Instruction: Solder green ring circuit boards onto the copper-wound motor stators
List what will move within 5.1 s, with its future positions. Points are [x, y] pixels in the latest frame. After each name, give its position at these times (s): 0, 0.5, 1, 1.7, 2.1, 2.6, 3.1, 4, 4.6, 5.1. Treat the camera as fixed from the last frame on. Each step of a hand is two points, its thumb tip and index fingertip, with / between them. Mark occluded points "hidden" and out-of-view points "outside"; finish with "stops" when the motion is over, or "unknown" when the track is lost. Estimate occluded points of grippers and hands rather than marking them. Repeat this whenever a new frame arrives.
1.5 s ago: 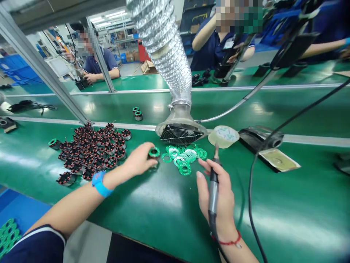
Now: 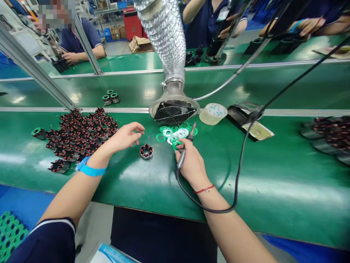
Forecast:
soldering iron: [183, 155] [177, 157] [217, 168] [217, 168] [213, 167] [211, 171] [195, 170] [172, 170] [165, 163] [174, 174]
copper-wound motor stator: [146, 152] [149, 153] [154, 158] [156, 155] [156, 155] [157, 156] [156, 154] [156, 160] [157, 157] [159, 160]
green ring circuit board: [178, 145] [165, 152] [165, 152] [165, 152] [165, 152] [165, 152] [165, 152] [162, 154] [160, 156] [162, 161]
left hand: [139, 137]/[144, 133] [154, 162]/[157, 147] [156, 166]/[161, 151] [157, 163]/[159, 150] [157, 162]/[159, 150] [158, 163]/[159, 150] [158, 161]/[157, 149] [159, 170]/[161, 157] [156, 162]/[162, 152] [164, 167]/[165, 155]
right hand: [178, 152]/[177, 141] [171, 151]/[169, 141] [189, 156]/[185, 154] [189, 158]/[183, 157] [186, 159]/[182, 158] [184, 159]/[183, 154] [181, 158]/[180, 149] [159, 167]/[162, 152] [160, 159]/[155, 147] [167, 166]/[163, 151]

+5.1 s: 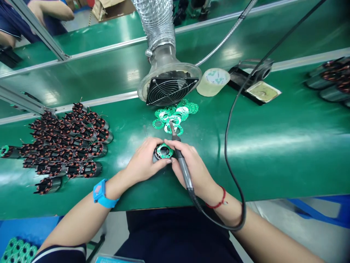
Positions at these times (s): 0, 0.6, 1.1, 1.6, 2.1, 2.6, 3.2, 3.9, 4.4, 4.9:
soldering iron: [183, 165] [187, 163] [182, 159] [172, 159] [205, 159] [212, 162] [179, 153] [180, 152] [168, 163] [194, 162]
copper-wound motor stator: [162, 153] [164, 155] [162, 152] [159, 150] [160, 151] [160, 151] [162, 146] [160, 147] [155, 153] [156, 152]
green ring circuit board: [165, 151] [164, 155] [163, 149] [161, 148] [161, 148] [161, 148] [164, 144] [163, 145] [157, 153] [158, 150]
left hand: [169, 159]/[167, 145] [165, 158]/[171, 149] [163, 163]/[163, 138] [157, 148]/[155, 150] [151, 147]/[150, 149] [150, 148]/[149, 150] [158, 147]/[153, 145] [149, 151]/[150, 153] [152, 148]/[152, 150] [147, 145]/[148, 147]
right hand: [172, 157]/[164, 142] [174, 155]/[172, 141] [171, 157]/[165, 139] [157, 157]/[153, 141] [176, 150]/[173, 137] [183, 156]/[176, 150] [162, 153]/[163, 132] [163, 153]/[163, 133] [158, 160]/[148, 147] [171, 152]/[168, 137]

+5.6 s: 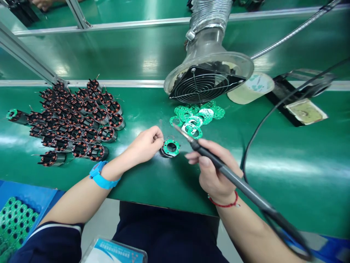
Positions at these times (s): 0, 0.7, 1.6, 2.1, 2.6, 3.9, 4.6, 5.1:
soldering iron: [227, 172] [194, 160] [210, 168] [236, 175] [234, 174] [194, 156] [203, 154] [260, 124]
copper-wound motor stator: [170, 149] [176, 147] [171, 148] [171, 149] [171, 149] [172, 143] [170, 141] [133, 104]
green ring circuit board: [171, 147] [177, 145] [173, 145] [172, 147] [172, 146] [174, 141] [171, 138] [131, 102]
left hand: [160, 140]/[161, 142] [165, 146]/[165, 147] [164, 143]/[163, 145] [164, 141]/[161, 148] [164, 141]/[161, 148] [174, 151]/[174, 128] [175, 152]/[174, 127] [154, 103]/[145, 93]
right hand: [197, 156]/[199, 140] [174, 154]/[180, 133] [188, 153]/[190, 135] [203, 162]/[194, 153] [204, 157]/[201, 142] [175, 149]/[183, 130] [185, 146]/[193, 125] [251, 110]/[250, 98]

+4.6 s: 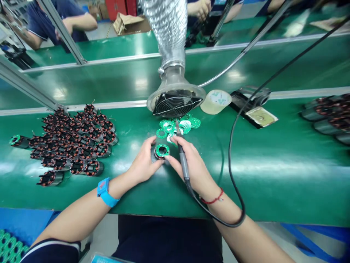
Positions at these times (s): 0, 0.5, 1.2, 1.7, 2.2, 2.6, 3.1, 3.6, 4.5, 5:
soldering iron: [183, 160] [225, 132] [248, 134] [229, 140] [186, 149] [182, 156] [180, 155] [182, 159] [222, 187] [217, 201]
copper-wound motor stator: [161, 152] [133, 118] [98, 107] stops
green ring circuit board: [162, 150] [131, 116] [97, 105] stops
copper-wound motor stator: [103, 150] hidden hidden [120, 146] [128, 155] [128, 155] [137, 159] [153, 161] [157, 160] [157, 161]
copper-wound motor stator: [111, 138] hidden hidden hidden [121, 133] [150, 136] stops
green ring circuit board: hidden hidden hidden hidden [177, 144] [174, 151] [172, 156] [170, 160] stops
left hand: [163, 161]/[160, 140] [140, 122]/[133, 114] [121, 99]/[117, 96] [125, 147]/[124, 147] [128, 135]/[124, 135] [137, 138]/[134, 130] [141, 167]/[140, 151] [151, 166]/[158, 156] [159, 168]/[161, 153] [159, 169]/[162, 155]
right hand: [169, 155]/[172, 137] [216, 121]/[214, 112] [233, 119]/[230, 106] [209, 132]/[209, 119] [178, 149]/[178, 135] [176, 155]/[172, 143] [171, 156]/[173, 143] [175, 157]/[168, 145] [198, 177]/[195, 174] [195, 186]/[193, 183]

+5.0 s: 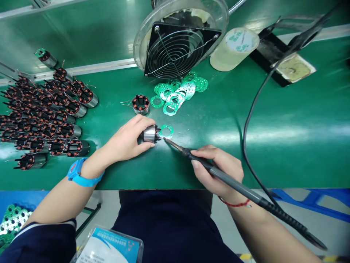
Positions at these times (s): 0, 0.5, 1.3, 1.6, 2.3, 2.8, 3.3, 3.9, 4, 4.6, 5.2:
soldering iron: [219, 174] [221, 175] [198, 151] [200, 140] [178, 140] [189, 138] [170, 136] [183, 146] [184, 147] [186, 148] [170, 138]
copper-wound motor stator: [150, 134] [150, 134] [149, 136] [154, 138] [161, 135] [163, 135] [160, 132] [164, 138] [165, 138] [162, 137] [156, 135]
green ring circuit board: [166, 132] [166, 132] [166, 132] [168, 131] [171, 132] [171, 131] [162, 129] [165, 136] [166, 136] [164, 135] [157, 132]
left hand: [152, 143]/[155, 127] [151, 143]/[155, 128] [154, 144]/[155, 125] [157, 149]/[154, 122] [155, 142]/[155, 133] [153, 142]/[156, 136] [161, 140]/[161, 128] [170, 143]/[171, 129] [167, 143]/[171, 131] [166, 140]/[170, 124] [149, 131]/[148, 133]
right hand: [194, 159]/[191, 156] [192, 160]/[190, 157] [181, 142]/[177, 131] [174, 132]/[183, 116] [163, 142]/[163, 121] [166, 140]/[170, 119] [163, 135]/[153, 119] [171, 142]/[168, 123] [171, 141]/[173, 122] [171, 143]/[175, 126] [152, 141]/[151, 118]

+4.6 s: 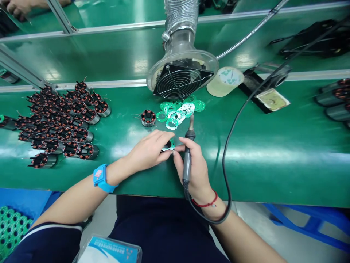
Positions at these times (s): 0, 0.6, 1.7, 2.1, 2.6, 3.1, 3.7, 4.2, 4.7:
soldering iron: [188, 159] [175, 148] [211, 161] [184, 155] [181, 149] [172, 160] [190, 158] [213, 152] hidden
copper-wound motor stator: [167, 147] [162, 145] [161, 145] [161, 145] [165, 140] [160, 146] [158, 143] stops
green ring circuit board: [168, 145] [163, 142] [162, 143] [163, 143] [166, 139] [160, 145] [159, 141] stops
left hand: [170, 150]/[174, 137] [156, 141]/[155, 142] [152, 139]/[151, 141] [152, 139]/[151, 142] [152, 142]/[154, 145] [157, 141]/[157, 144] [151, 135]/[152, 138] stops
right hand: [175, 153]/[179, 138] [158, 150]/[159, 130] [188, 151]/[182, 149] [166, 147]/[165, 128] [164, 147]/[167, 127] [162, 151]/[154, 137] [170, 147]/[168, 132] [188, 145]/[182, 138] unknown

